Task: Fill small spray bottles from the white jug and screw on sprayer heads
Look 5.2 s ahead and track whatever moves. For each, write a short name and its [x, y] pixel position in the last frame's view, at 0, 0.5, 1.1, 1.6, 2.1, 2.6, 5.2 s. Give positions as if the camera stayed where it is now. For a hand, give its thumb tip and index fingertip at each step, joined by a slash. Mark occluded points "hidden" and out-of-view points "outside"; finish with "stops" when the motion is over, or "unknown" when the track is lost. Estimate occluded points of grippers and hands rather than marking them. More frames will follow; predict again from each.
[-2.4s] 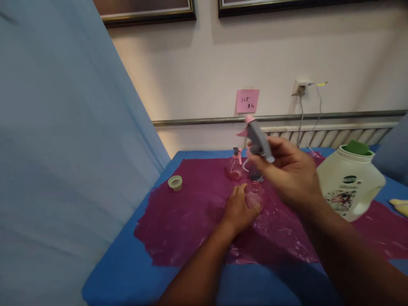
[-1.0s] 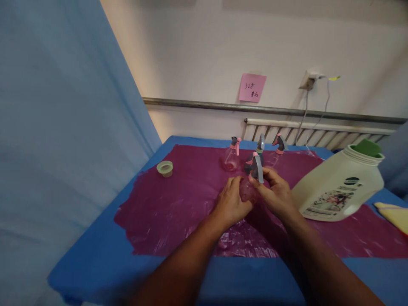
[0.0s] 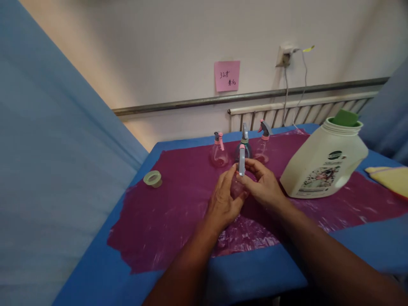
right hand: [236, 175]/[238, 162] [239, 173]/[242, 158] [236, 174]/[244, 163] [241, 172]/[245, 151] [236, 173]/[248, 155] [241, 172]/[247, 147] [237, 174]/[242, 153]

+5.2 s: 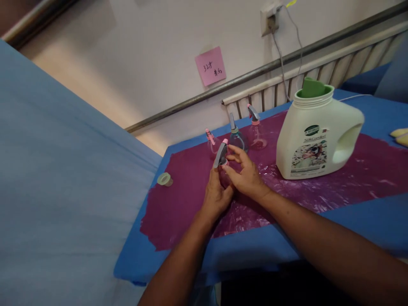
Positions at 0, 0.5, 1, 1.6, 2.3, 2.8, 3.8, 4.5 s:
clear pink spray bottle: hidden [196, 177] [187, 166] stops
grey and pink sprayer head: [221, 154] [179, 156] [175, 152] stops
clear pink spray bottle: [214, 148] [214, 148] [214, 148] [214, 148] [215, 149] [229, 177] [236, 183] [234, 179]
grey and pink sprayer head: [210, 136] [210, 136] [210, 136] [210, 136] [204, 134] [215, 155] [228, 160] [224, 161]
right hand: [224, 167]/[225, 146] [229, 166]/[232, 148] [225, 172]/[225, 154] [221, 176]/[219, 161] [221, 175]/[217, 164] [225, 167]/[229, 151] [224, 174]/[232, 165] [225, 174]/[230, 149]

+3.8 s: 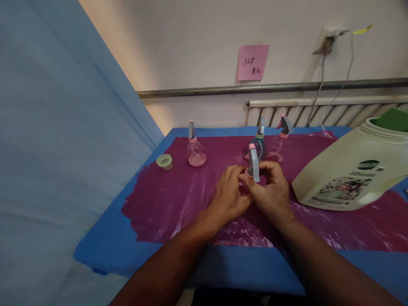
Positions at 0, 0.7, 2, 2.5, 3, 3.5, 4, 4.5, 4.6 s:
clear pink spray bottle: [246, 189] [244, 184] [245, 185] [244, 184] [247, 188] [250, 186] [245, 180] stops
grey and pink sprayer head: [254, 162] [248, 161] [253, 159] [338, 134] [167, 200] [167, 209] [170, 203] stops
left hand: [251, 188]/[250, 174] [253, 190]/[248, 168] [257, 194]/[248, 169] [259, 195]/[250, 171] [262, 204]/[250, 172] [266, 206]/[255, 171] [254, 195]/[246, 169] [251, 191]/[241, 165] [251, 192]/[242, 166]
right hand: [243, 175]/[254, 168] [244, 175]/[257, 151] [254, 173]/[270, 149] [316, 156]/[358, 115] [184, 200]/[168, 196] [178, 203]/[176, 207] [230, 214]/[215, 205] [383, 190]/outside [371, 186]/outside

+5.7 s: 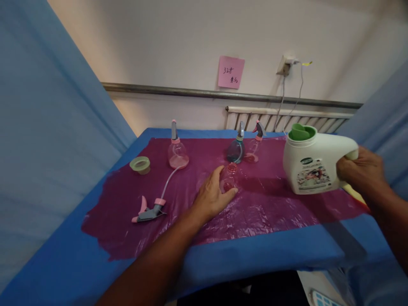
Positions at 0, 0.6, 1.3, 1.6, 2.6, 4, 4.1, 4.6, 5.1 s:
left hand: [234, 190]/[223, 167] [234, 190]/[226, 167] [235, 193]/[231, 168] stops

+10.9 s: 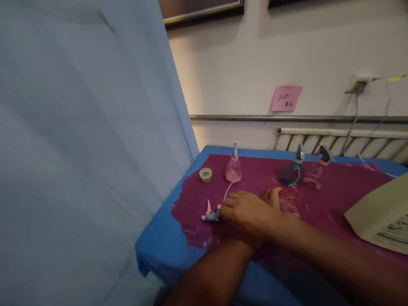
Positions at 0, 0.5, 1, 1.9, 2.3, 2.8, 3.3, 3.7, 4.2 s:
grey and pink sprayer head: [213, 215] [210, 211] [277, 155] [297, 171] stops
right hand: [229, 223]/[222, 224] [216, 209]/[213, 212] [284, 173]/[276, 162] [297, 181]/[292, 177] [298, 183]/[291, 179] [302, 184]/[291, 178] [294, 187]/[294, 178] [286, 187]/[296, 183] [301, 184]/[297, 178]

